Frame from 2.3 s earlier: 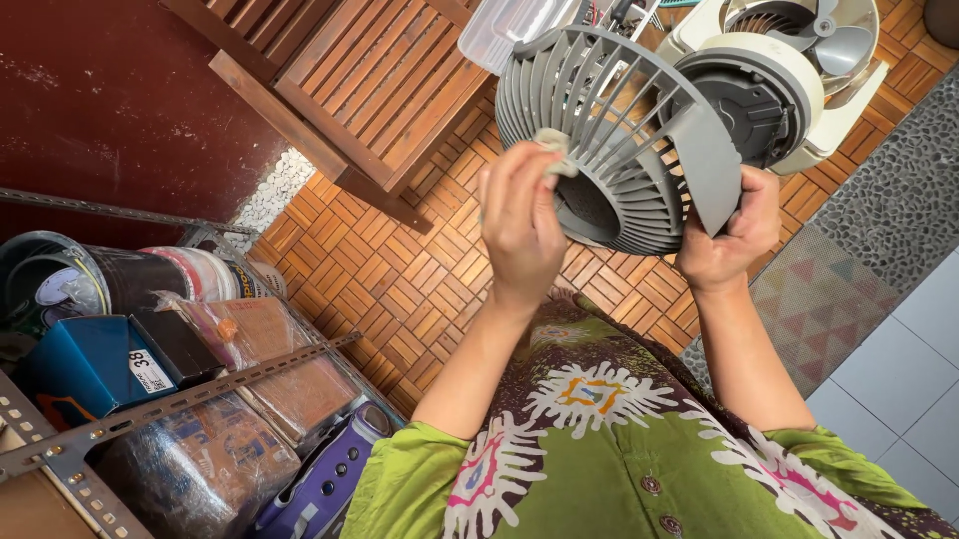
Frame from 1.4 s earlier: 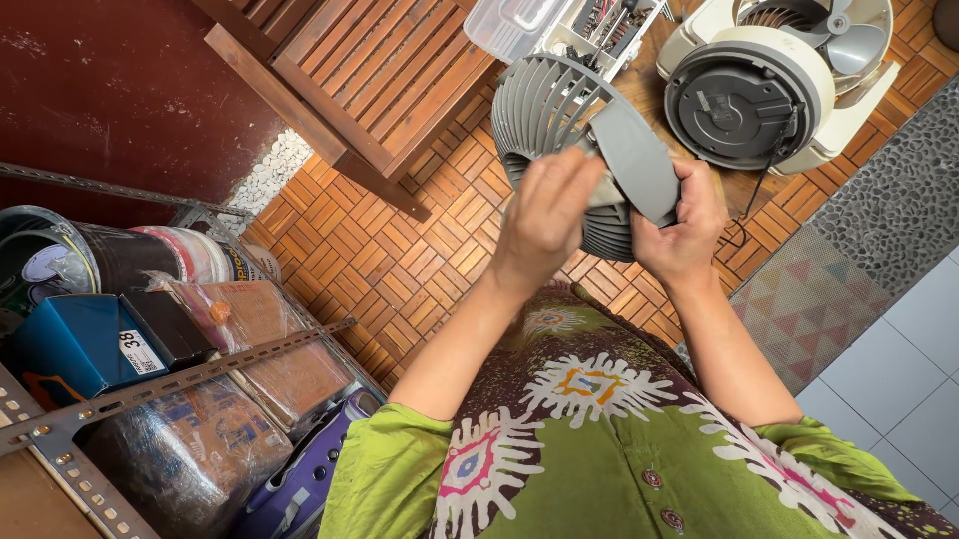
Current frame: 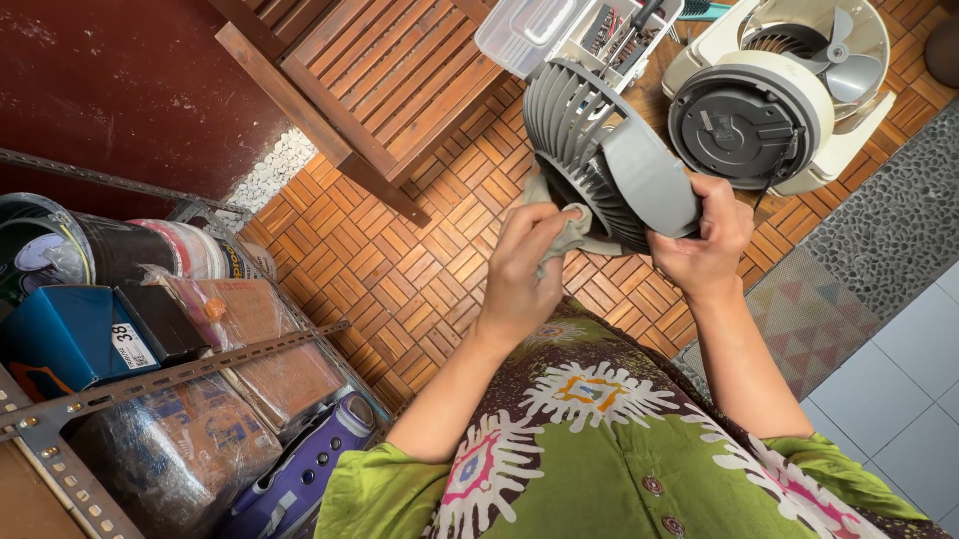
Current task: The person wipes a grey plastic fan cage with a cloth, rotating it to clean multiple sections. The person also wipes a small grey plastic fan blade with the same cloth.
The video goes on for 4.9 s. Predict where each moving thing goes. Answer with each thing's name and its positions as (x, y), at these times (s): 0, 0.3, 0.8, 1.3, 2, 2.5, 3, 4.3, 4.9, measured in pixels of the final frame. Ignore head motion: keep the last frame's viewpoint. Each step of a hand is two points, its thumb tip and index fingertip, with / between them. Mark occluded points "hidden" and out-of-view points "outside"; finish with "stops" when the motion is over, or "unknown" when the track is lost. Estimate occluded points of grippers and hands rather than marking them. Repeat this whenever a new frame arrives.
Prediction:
grey plastic fan cage: (608, 157) (575, 155) (598, 164) (586, 201) (595, 219) (663, 160) (643, 162) (655, 175) (642, 171)
pale grey-green cloth: (560, 228) (490, 233) (541, 200) (540, 191) (568, 200) (569, 251) (612, 186) (578, 185) (584, 203)
left hand: (547, 222)/(562, 183) (582, 190)/(598, 147) (518, 172)/(536, 131) (541, 185)/(548, 153) (562, 208)/(571, 171) (557, 214)/(562, 194) (597, 209)/(621, 151) (572, 200)/(593, 160) (609, 197)/(594, 176)
right hand: (652, 201)/(674, 184) (607, 205)/(635, 190) (622, 214)/(655, 194) (649, 223)/(659, 202) (658, 226)/(661, 205) (753, 187)/(757, 175) (731, 194)/(734, 188) (737, 218)/(742, 208) (729, 221)/(736, 214)

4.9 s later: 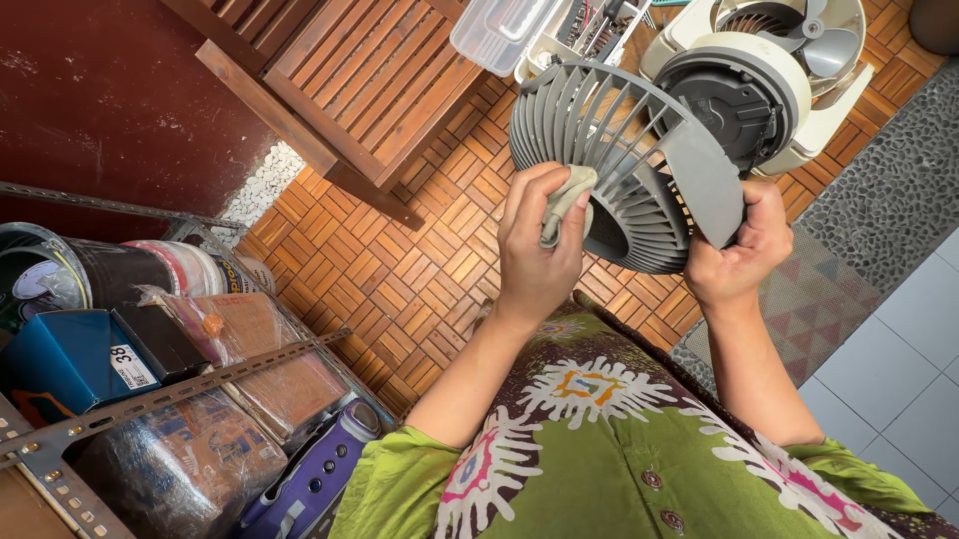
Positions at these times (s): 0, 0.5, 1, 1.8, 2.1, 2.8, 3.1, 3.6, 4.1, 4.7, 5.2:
grey plastic fan cage: (626, 165) (620, 172) (623, 175) (627, 177) (619, 198) (619, 198) (613, 210) (617, 208) (610, 211) (635, 190) (651, 157)
pale grey-green cloth: (566, 201) (575, 193) (586, 199) (595, 167) (582, 210) (579, 164) (560, 218) (540, 148) (561, 187) (491, 171) (597, 263)
left hand: (591, 193)/(575, 172) (594, 198)/(574, 147) (571, 211)/(594, 156) (592, 175)/(603, 127) (574, 229)/(585, 188) (571, 182)/(589, 134) (569, 220)/(571, 186) (555, 147)/(554, 129) (569, 199)/(568, 167) (568, 139)/(580, 103) (586, 226)/(592, 208)
right hand: (715, 210)/(722, 203) (696, 216)/(712, 208) (696, 208)/(709, 203) (711, 213)/(715, 202) (694, 222)/(700, 206) (685, 219)/(692, 202) (673, 223)/(683, 209) (683, 228)/(689, 213) (689, 230)/(693, 212) (713, 215)/(715, 203) (750, 182)/(746, 183)

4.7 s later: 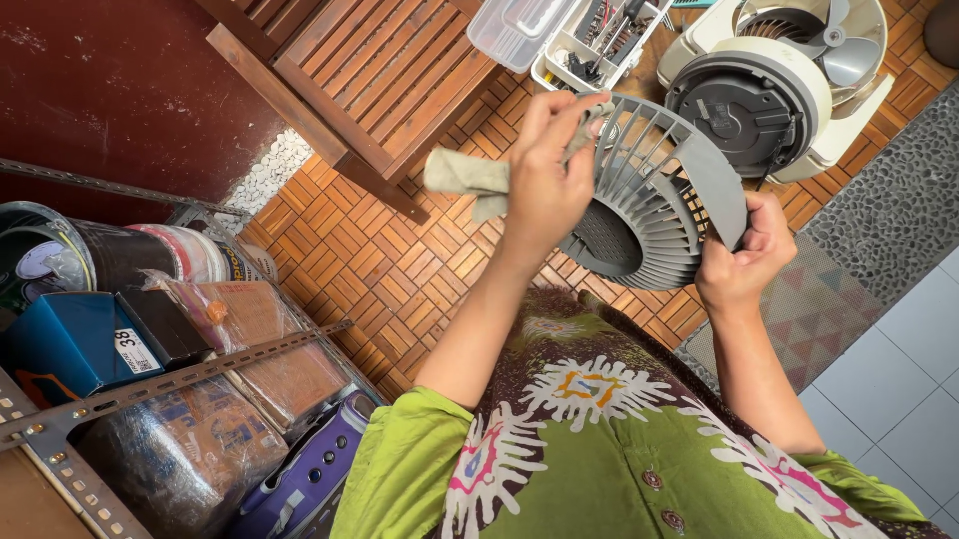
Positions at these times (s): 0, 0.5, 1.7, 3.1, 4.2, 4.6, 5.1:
grey plastic fan cage: (644, 192) (661, 159) (596, 172) (610, 200) (626, 195) (628, 189) (634, 202)
pale grey-green cloth: (502, 168) (605, 262) (562, 151) (594, 172) (517, 248) (588, 151) (588, 171)
left hand: (580, 138)/(594, 102) (595, 225)/(601, 208) (572, 152)/(577, 116) (557, 191)/(584, 151) (521, 231)/(536, 201) (580, 169)/(600, 126) (579, 178)/(595, 137)
right hand: (722, 218)/(724, 206) (760, 186)/(756, 187) (610, 247)/(630, 209) (622, 272)/(640, 234) (646, 263)/(665, 225) (652, 261)/(672, 219) (657, 274)/(675, 229)

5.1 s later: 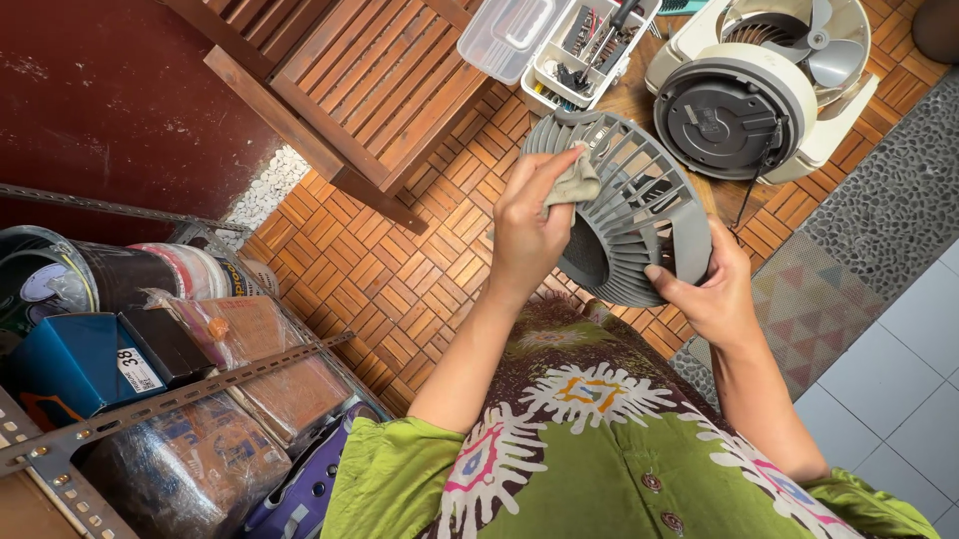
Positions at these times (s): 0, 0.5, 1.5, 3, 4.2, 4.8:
grey plastic fan cage: (619, 208) (620, 218) (620, 206) (649, 223) (668, 189) (660, 198)
pale grey-green cloth: (569, 181) (574, 203) (579, 170) (583, 181) (568, 181) (599, 122)
left hand: (561, 188)/(574, 148) (567, 206)/(583, 170) (574, 176)/(581, 139) (595, 183)/(599, 142) (593, 151)/(597, 138) (603, 98)/(602, 63)
right hand: (644, 279)/(660, 234) (663, 273)/(676, 221) (650, 281)/(667, 240) (682, 279)/(700, 228) (699, 273)/(725, 217) (704, 276)/(727, 206)

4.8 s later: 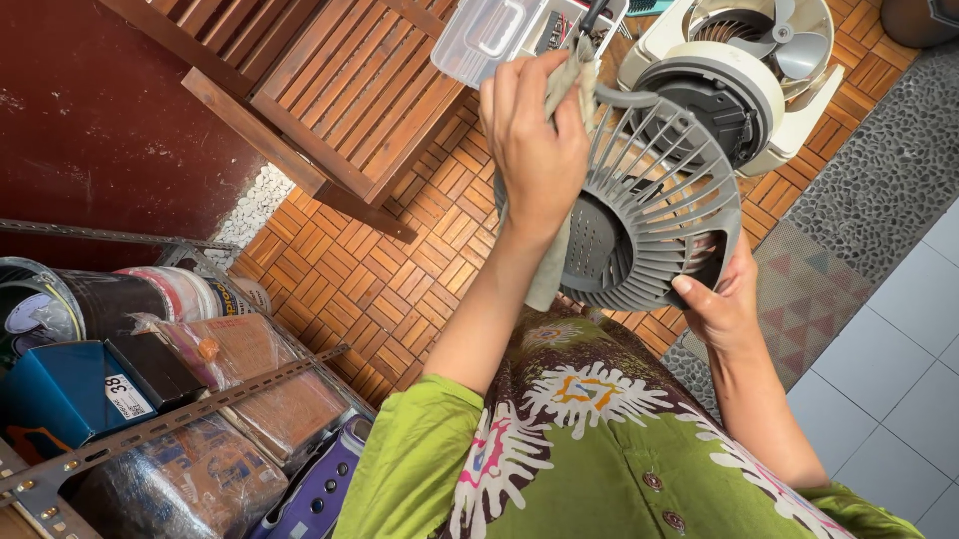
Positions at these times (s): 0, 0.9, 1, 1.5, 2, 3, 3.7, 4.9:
grey plastic fan cage: (637, 198) (655, 155) (657, 151) (673, 144) (646, 158) (584, 151) (585, 155) (591, 186)
pale grey-green cloth: (569, 127) (592, 226) (565, 215) (589, 227) (501, 143) (553, 181) (532, 200) (573, 209)
left hand: (572, 103)/(568, 69) (600, 255)/(631, 214) (565, 245)/(590, 208) (561, 231)/(581, 204) (507, 107)/(521, 93) (569, 186)/(557, 166) (549, 200)/(541, 181) (548, 220)/(569, 190)
right hand: (683, 273)/(703, 202) (725, 223)/(741, 194) (730, 224)/(746, 190) (739, 221)/(761, 164) (701, 277)/(699, 199) (604, 237)/(607, 204) (604, 255)/(609, 217) (599, 274)/(611, 255)

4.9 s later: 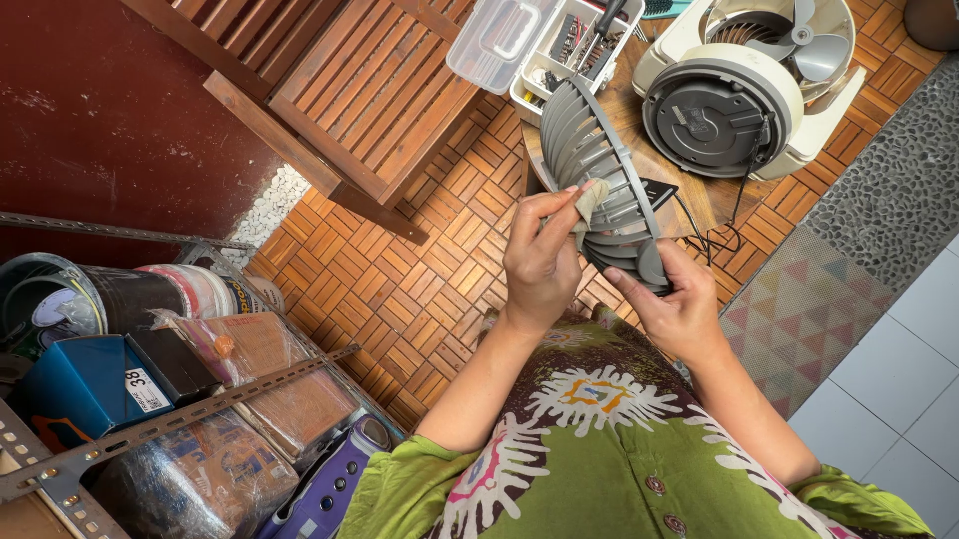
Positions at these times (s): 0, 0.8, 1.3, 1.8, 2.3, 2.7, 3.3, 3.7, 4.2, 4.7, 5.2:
grey plastic fan cage: (604, 183) (682, 150) (660, 169) (641, 188) (612, 226) (596, 235) (650, 177) (633, 178) (616, 185) (619, 211) (626, 213)
pale grey-green cloth: (586, 205) (557, 187) (647, 137) (642, 179) (601, 218) (579, 235) (543, 191) (583, 171) (571, 180) (579, 196) (611, 196)
left hand: (560, 216)/(583, 185) (544, 191)/(556, 166) (634, 148)/(666, 100) (609, 200)/(648, 150) (584, 224)/(602, 189) (569, 240)/(576, 206) (539, 193)/(551, 164) (592, 157)/(588, 130) (589, 174)/(590, 153) (603, 196)/(603, 175) (620, 200)/(630, 174)
right hand: (610, 271)/(623, 252) (689, 230)/(699, 201) (650, 260)/(665, 242) (650, 269)/(660, 242) (637, 287)/(639, 256) (637, 290)/(635, 260) (671, 258)/(674, 226) (649, 270)/(656, 240) (623, 278)/(629, 243) (618, 297)/(626, 227) (625, 275)/(626, 228)

